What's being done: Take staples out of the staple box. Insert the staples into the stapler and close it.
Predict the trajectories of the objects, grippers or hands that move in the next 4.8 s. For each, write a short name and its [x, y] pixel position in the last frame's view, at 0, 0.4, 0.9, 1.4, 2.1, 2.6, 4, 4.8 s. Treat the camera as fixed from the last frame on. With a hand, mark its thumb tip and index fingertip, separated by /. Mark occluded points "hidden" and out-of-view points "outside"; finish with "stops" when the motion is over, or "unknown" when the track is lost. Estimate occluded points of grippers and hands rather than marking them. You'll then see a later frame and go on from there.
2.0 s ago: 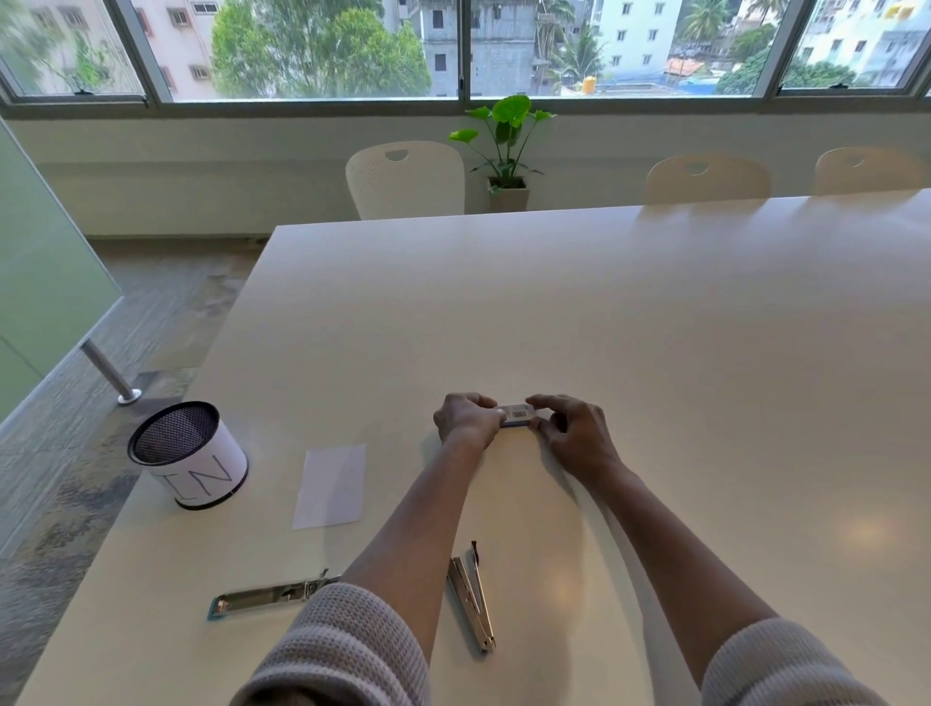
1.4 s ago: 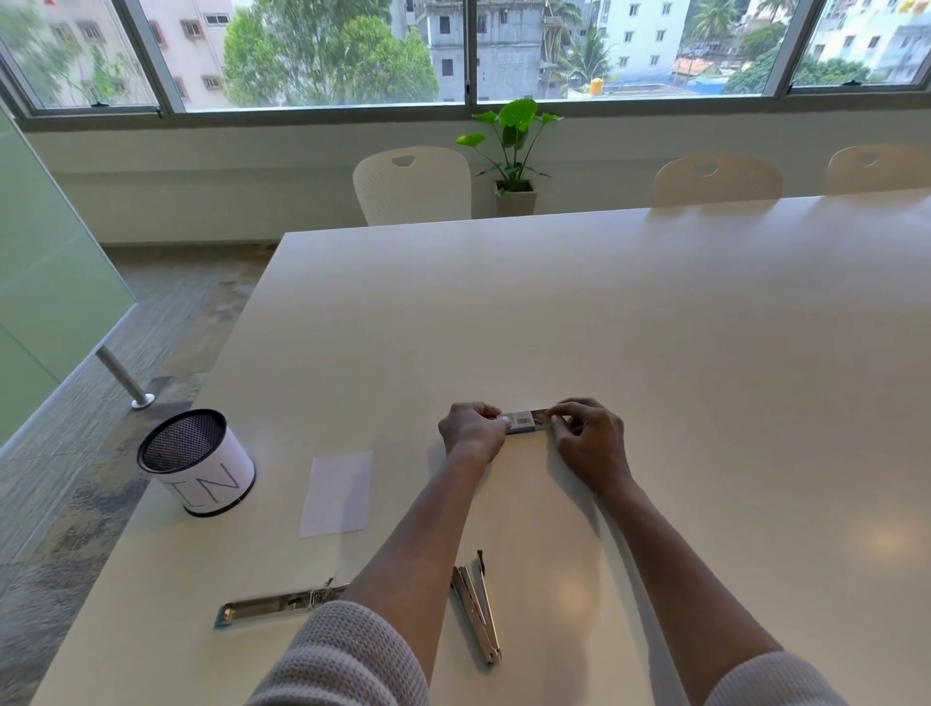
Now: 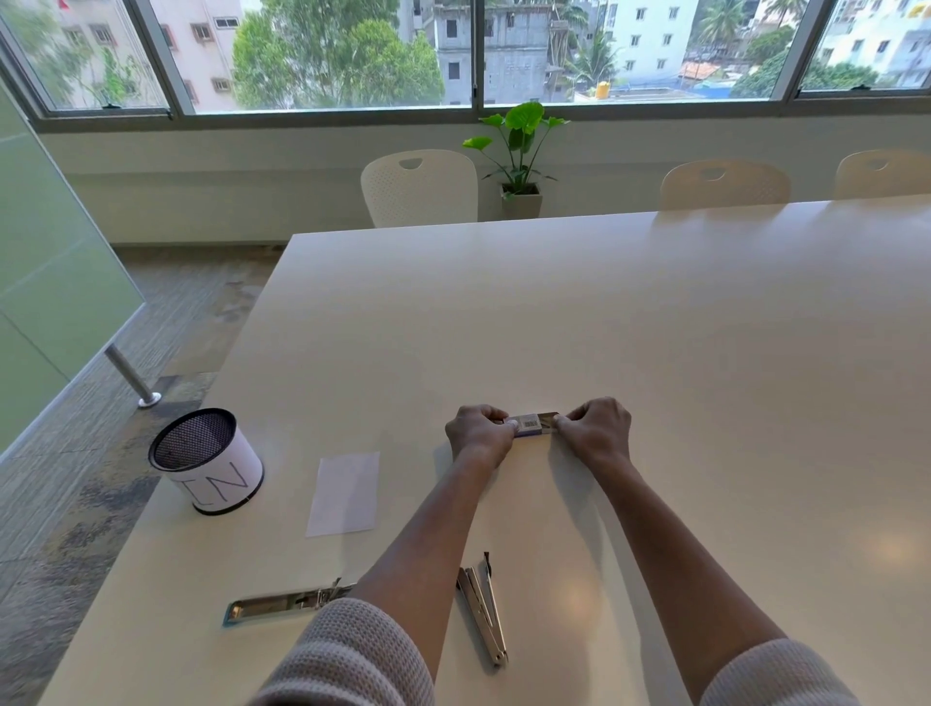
small staple box: [528, 425] [527, 425] [526, 424] [527, 425] [523, 424] [523, 425] [506, 438] [506, 438]
short strip of staples: hidden hidden [542, 445] [542, 448] [542, 448] [542, 448] [379, 560] [384, 522]
metal stapler with blue tips: [298, 600] [298, 600] [298, 600] [298, 600] [298, 600] [298, 600] [362, 578] [368, 551]
left hand: [515, 420]/[507, 418] [514, 421]/[508, 419] [517, 419]/[505, 419] [508, 424]/[505, 418] [512, 422]/[501, 418] [512, 423]/[501, 421] [339, 611]/[330, 561] [340, 584]/[337, 572]
right hand: [559, 415]/[563, 424] [558, 411]/[559, 417] [544, 444]/[545, 442] [576, 420]/[570, 421] [557, 420]/[558, 414] [554, 431]/[539, 419] [382, 571]/[377, 573] [387, 534]/[380, 533]

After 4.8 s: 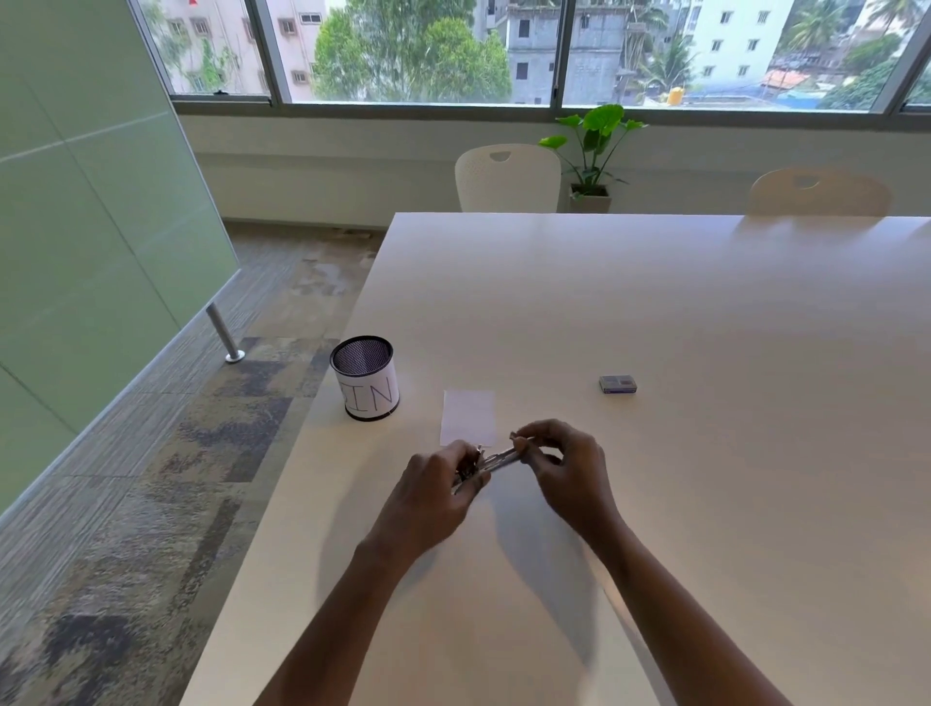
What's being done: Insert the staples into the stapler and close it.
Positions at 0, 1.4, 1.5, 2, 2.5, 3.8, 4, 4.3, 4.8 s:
short strip of staples: [514, 435] [503, 455] [502, 455] [498, 453] [498, 453] hidden hidden hidden hidden
metal stapler with blue tips: [487, 464] [492, 510] stops
left hand: [485, 471]/[482, 463] [497, 466]/[503, 465] stops
right hand: [519, 443]/[516, 439] [511, 458]/[501, 447] [508, 459]/[498, 448] [508, 465]/[495, 449] [508, 463]/[495, 449] [501, 474]/[500, 470] [501, 468]/[501, 462] [503, 457]/[509, 434] [504, 440]/[508, 435]

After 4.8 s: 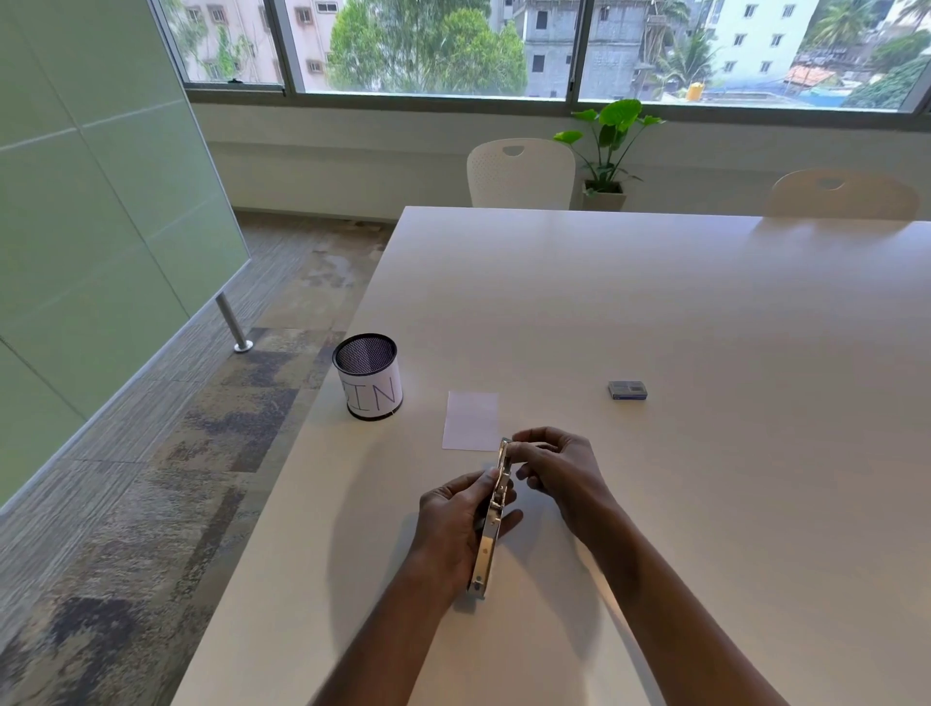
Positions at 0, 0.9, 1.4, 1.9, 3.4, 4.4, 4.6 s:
metal stapler with blue tips: [492, 521] [491, 521] [492, 518] [492, 508] [504, 475] [499, 463] [504, 471]
left hand: [494, 476]/[506, 477] [492, 475]/[504, 472] [489, 477]/[500, 472] [484, 476]/[493, 467] [509, 490]/[515, 469] [508, 489]/[481, 450] [518, 524]/[472, 415]
right hand: [508, 446]/[513, 441] [505, 461]/[499, 452] [522, 490]/[519, 457] [485, 550]/[477, 518] [515, 425]/[485, 452] [479, 439]/[495, 432] [477, 429]/[506, 427]

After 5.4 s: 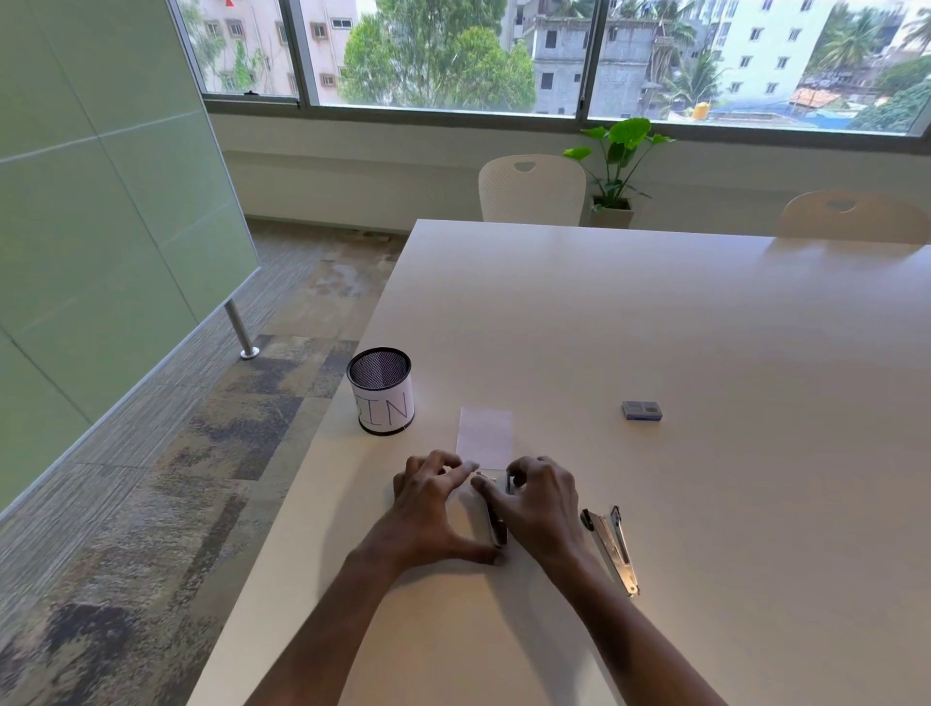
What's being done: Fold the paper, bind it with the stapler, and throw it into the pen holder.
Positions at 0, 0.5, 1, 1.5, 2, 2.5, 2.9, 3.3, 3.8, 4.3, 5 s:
small white paper: [484, 437] [484, 437] [486, 437] [485, 439] [496, 420] [527, 430] [523, 425] [523, 445] [525, 451] [525, 461] [526, 469]
left hand: [505, 557]/[478, 456] [465, 459]/[459, 402] [463, 466]/[466, 402] [467, 459]/[466, 429] [490, 445]/[478, 420] [503, 434]/[506, 421] [500, 438]/[503, 426] [518, 459]/[516, 425] [509, 444]/[502, 415] [507, 451]/[504, 432] [502, 448]/[507, 438]
right hand: [477, 472]/[507, 472] [504, 462]/[515, 404] [507, 467]/[505, 408] [506, 455]/[500, 432] [522, 430]/[523, 424] [534, 436]/[532, 433] [530, 458]/[541, 411] [553, 443]/[540, 430] [547, 443]/[533, 444] [548, 443]/[546, 449] [545, 446]/[548, 431]

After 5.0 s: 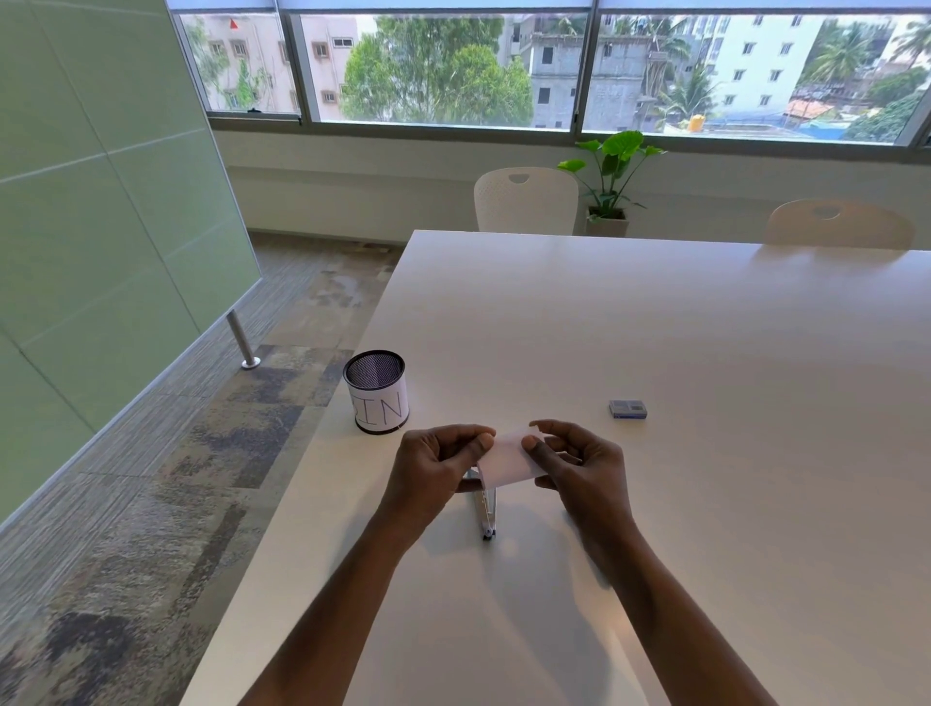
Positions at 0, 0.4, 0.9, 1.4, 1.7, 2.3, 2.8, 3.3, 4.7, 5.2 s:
metal stapler with blue tips: [487, 505] [487, 505] [487, 505] [487, 505] [487, 505] [487, 505] [487, 505] [487, 505] [487, 487] [493, 480]
small white paper: [508, 457] [510, 452] [514, 453] [516, 454] [515, 455] [516, 441] [526, 428] [526, 428] [468, 414] [455, 412]
left hand: [489, 441]/[493, 432] [498, 446]/[499, 428] [498, 441]/[503, 428] [492, 439]/[500, 427] [491, 438]/[499, 428] [490, 429]/[494, 415] [493, 433]/[487, 412] [491, 439]/[486, 422] [442, 437]/[439, 422] [431, 434]/[424, 418]
right hand: [529, 439]/[532, 425] [533, 434]/[543, 443] [533, 429]/[541, 435] [529, 435]/[530, 427] [529, 434]/[532, 426] [493, 460]/[493, 451] [500, 447]/[503, 429] [504, 446]/[506, 426] [467, 472]/[506, 471] [469, 470]/[490, 451]

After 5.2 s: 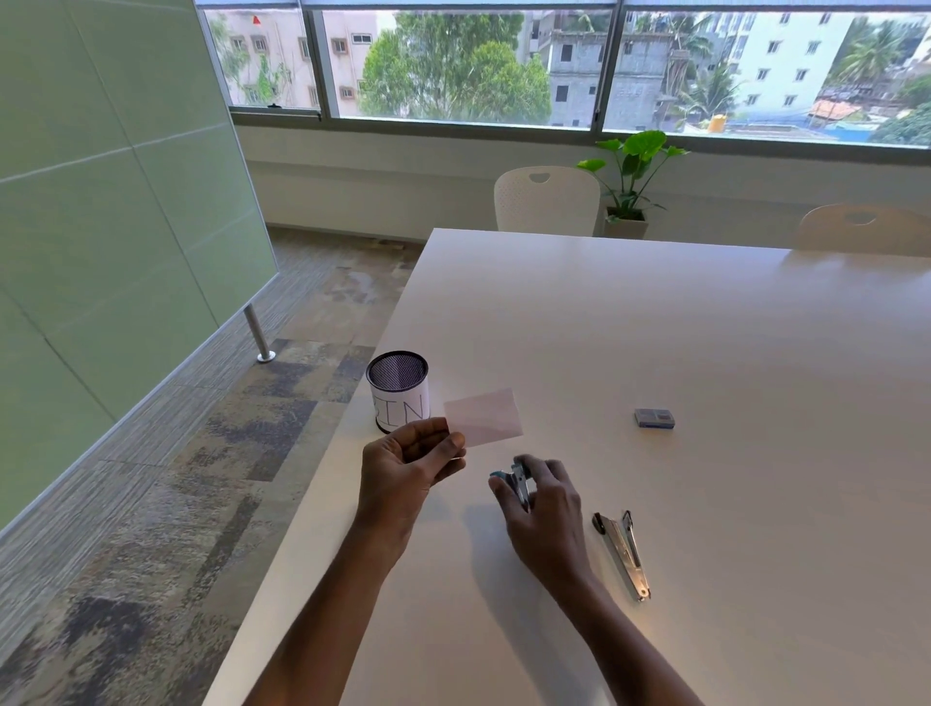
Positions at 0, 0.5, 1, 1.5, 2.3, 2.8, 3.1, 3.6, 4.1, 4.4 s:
metal stapler with blue tips: [518, 488] [519, 489] [527, 477] [534, 479] [542, 474] [515, 500] [507, 504] [520, 527] stops
small white paper: [483, 418] [512, 418] [520, 427] [524, 429] [500, 418] [492, 413] [497, 417] [504, 416] [532, 423] [549, 419]
left hand: [457, 440]/[451, 423] [484, 439]/[477, 416] [494, 447]/[487, 423] [498, 451]/[490, 426] [476, 440]/[469, 418] [464, 432]/[459, 413] [469, 437]/[464, 417] [474, 437]/[468, 416] [496, 440]/[488, 412] [554, 440]/[546, 422]
right hand: [493, 477]/[514, 457] [515, 444]/[492, 454] [522, 430]/[506, 442] [527, 431]/[509, 445] [535, 424]/[519, 428] [488, 490]/[521, 511] [486, 491]/[517, 501] [501, 441]/[506, 424] [529, 431]/[524, 427] [548, 431]/[548, 426]

